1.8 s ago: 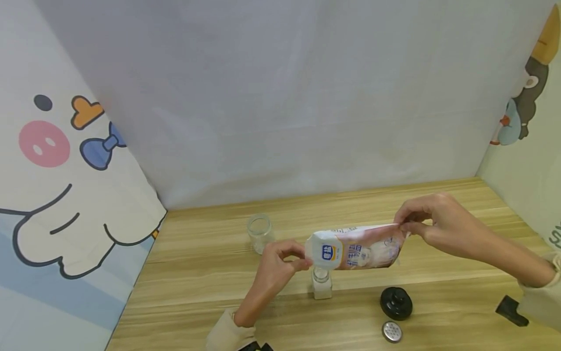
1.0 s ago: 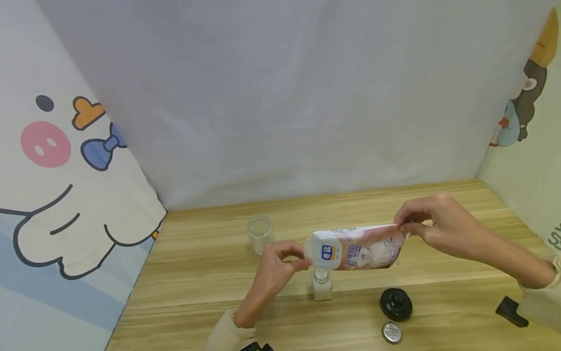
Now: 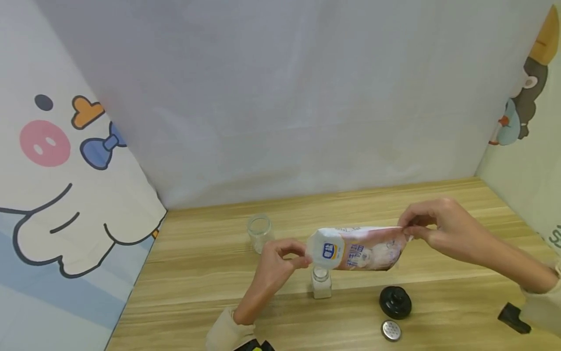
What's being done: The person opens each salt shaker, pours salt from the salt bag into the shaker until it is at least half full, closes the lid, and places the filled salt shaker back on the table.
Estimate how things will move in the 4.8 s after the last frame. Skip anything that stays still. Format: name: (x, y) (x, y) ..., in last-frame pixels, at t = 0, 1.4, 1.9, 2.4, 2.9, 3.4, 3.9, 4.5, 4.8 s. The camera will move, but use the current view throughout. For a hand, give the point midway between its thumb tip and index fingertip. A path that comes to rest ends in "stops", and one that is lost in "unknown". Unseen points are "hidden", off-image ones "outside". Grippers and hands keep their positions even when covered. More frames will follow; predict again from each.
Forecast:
white and pink salt bag: (354, 249) (367, 236) (354, 213) (322, 192) (299, 183) (282, 182) (275, 188) (275, 193) (275, 193)
left hand: (306, 253) (336, 205) (321, 181) (274, 178) (255, 183) (241, 192) (239, 202) (242, 211) (243, 212)
right hand: (392, 229) (385, 247) (374, 230) (352, 199) (331, 177) (311, 169) (304, 171) stops

